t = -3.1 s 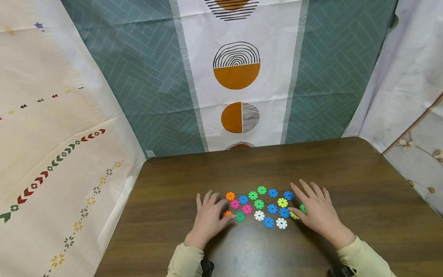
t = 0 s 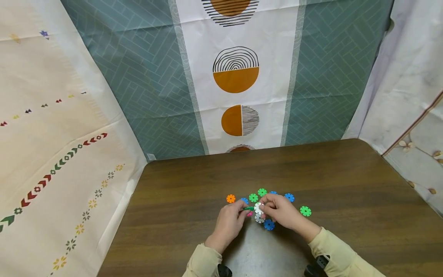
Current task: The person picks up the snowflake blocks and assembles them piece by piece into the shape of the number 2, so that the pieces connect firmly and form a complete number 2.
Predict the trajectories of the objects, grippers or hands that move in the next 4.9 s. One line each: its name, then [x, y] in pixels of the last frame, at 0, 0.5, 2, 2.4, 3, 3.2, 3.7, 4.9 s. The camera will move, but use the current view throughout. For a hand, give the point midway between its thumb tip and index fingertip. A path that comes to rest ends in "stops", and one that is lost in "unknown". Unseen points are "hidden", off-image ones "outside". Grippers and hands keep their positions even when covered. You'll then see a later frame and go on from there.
white snowflake block: [259, 209] [259, 206] [257, 208] [254, 208] [249, 206] [248, 206] [249, 206] [253, 211]
blue snowflake block: [269, 225] [269, 225] [269, 225] [269, 225] [268, 224] [269, 224] [264, 207] [259, 208]
left hand: [247, 213] [247, 210] [251, 211] [256, 209] [249, 207] [248, 207] [250, 207] [254, 213]
right hand: [257, 208] [257, 206] [256, 209] [254, 210] [267, 225] [267, 225] [263, 210] [259, 211]

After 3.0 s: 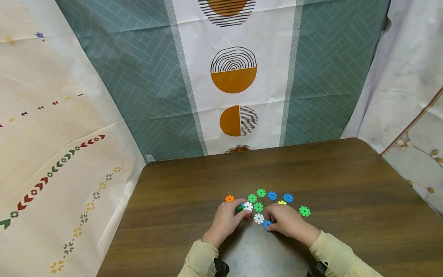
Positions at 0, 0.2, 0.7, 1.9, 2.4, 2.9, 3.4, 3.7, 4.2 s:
blue snowflake block: [267, 225] [268, 224] [262, 207] [257, 208] [255, 207] [249, 205] [246, 202] [248, 203] [250, 205]
white snowflake block: [259, 219] [259, 219] [259, 219] [259, 219] [259, 219] [260, 219] [259, 205] stops
right hand: [266, 226] [266, 226] [261, 210] [257, 211] [255, 210] [258, 219] [259, 209] [256, 207] [255, 208]

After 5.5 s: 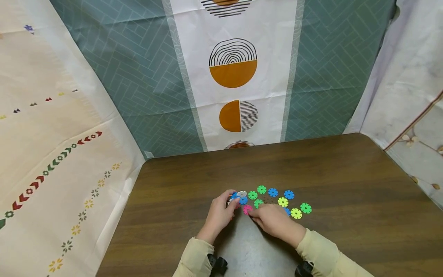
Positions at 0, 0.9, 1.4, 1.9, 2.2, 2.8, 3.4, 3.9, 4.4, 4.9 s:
blue snowflake block: [235, 197] [238, 202] [243, 205] [244, 206] [243, 207] [241, 207] [239, 207] [238, 208] [224, 200] [226, 203]
white snowflake block: [242, 194] [245, 200] [250, 202] [251, 205] [250, 206] [247, 205] [247, 205] [245, 205] [230, 196] [232, 200]
pink snowflake block: [247, 209] [258, 207] [261, 202] [259, 203] [258, 204] [255, 204] [253, 206] [252, 204] [237, 195] [239, 198]
orange snowflake block: hidden hidden hidden hidden hidden hidden hidden hidden [228, 217] [247, 215]
left hand: [237, 197] [243, 202] [247, 206] [248, 207] [247, 208] [246, 207] [246, 207] [248, 207] [235, 194] [237, 198]
right hand: [249, 218] [256, 210] [257, 203] [256, 204] [255, 205] [252, 204] [252, 206] [249, 205] [238, 214] [245, 217]

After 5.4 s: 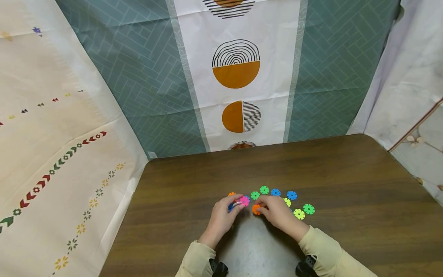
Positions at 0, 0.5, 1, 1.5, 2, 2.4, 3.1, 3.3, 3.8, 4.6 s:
blue snowflake block: [230, 207] [236, 209] [237, 208] [237, 211] [237, 223] [239, 224] stops
orange snowflake block: [257, 209] [258, 201] [257, 202] [255, 203] [248, 204] stops
right hand: [254, 210] [259, 203] [257, 207] [256, 208] [256, 205] [262, 210] [260, 206] [259, 204] [258, 202] [257, 209]

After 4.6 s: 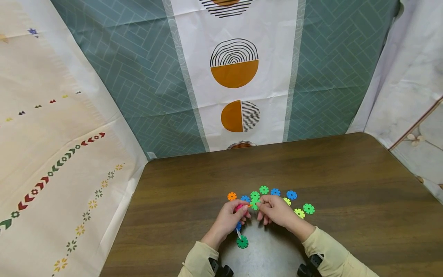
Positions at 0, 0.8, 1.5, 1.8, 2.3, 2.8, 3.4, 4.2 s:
blue snowflake block: [239, 226] [232, 221] [235, 226] [234, 226] [236, 225] [236, 228] [235, 235] [228, 232]
pink snowflake block: [240, 207] [228, 202] [233, 206] [232, 206] [234, 206] [235, 207] hidden hidden
orange snowflake block: [248, 205] [236, 198] [242, 204] [241, 203] [243, 203] [243, 205] [239, 209] [227, 204]
light green snowflake block: [255, 205] [243, 194] [248, 200] [247, 200] [248, 199] [249, 201] [246, 205] [232, 199]
blue snowflake block: [246, 199] [246, 199] [259, 210] [261, 203] [258, 199] [256, 202] [253, 205] [240, 199]
left hand: [247, 207] [238, 199] [242, 202] [241, 200] [241, 198] [245, 200] [248, 204] [235, 199]
right hand: [256, 209] [251, 202] [257, 211] [257, 207] [258, 203] [256, 206] [251, 208] [243, 215]

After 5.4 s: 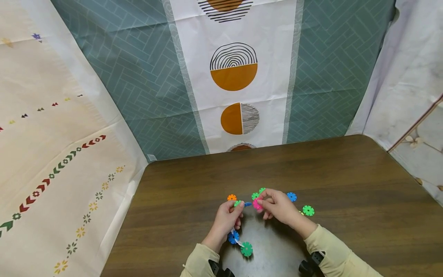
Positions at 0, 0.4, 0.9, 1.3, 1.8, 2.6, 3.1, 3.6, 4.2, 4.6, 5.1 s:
dark green snowflake block: [246, 249] [249, 250] [251, 251] [245, 241] [245, 239] [244, 241] [243, 243] [245, 245] [250, 251] [246, 250] [246, 252]
light green snowflake block: [238, 203] [240, 205] [240, 205] [227, 200] [227, 199] [227, 200] [228, 202] [232, 202] [236, 206] stops
blue snowflake block: [247, 205] [249, 205] [250, 205] [236, 199] [236, 197] [235, 198] [237, 200] [241, 201] [245, 205] [243, 206] [239, 207]
pink snowflake block: [258, 204] [256, 204] [256, 205] [242, 197] [241, 194] [242, 196] [243, 198] [247, 200] [252, 203] [250, 205] [245, 204]
orange snowflake block: [232, 198] [232, 198] [232, 198] [232, 198] [235, 201] [250, 207] [255, 208] [258, 200] [259, 200] [257, 202] [253, 203]
left hand: [241, 207] [244, 207] [245, 209] [232, 202] [231, 201] [231, 201] [235, 204] [240, 204] [246, 205] [245, 206] [249, 207]
right hand: [256, 203] [255, 203] [255, 203] [248, 205] [243, 215] [250, 212] [252, 209] [257, 200] stops

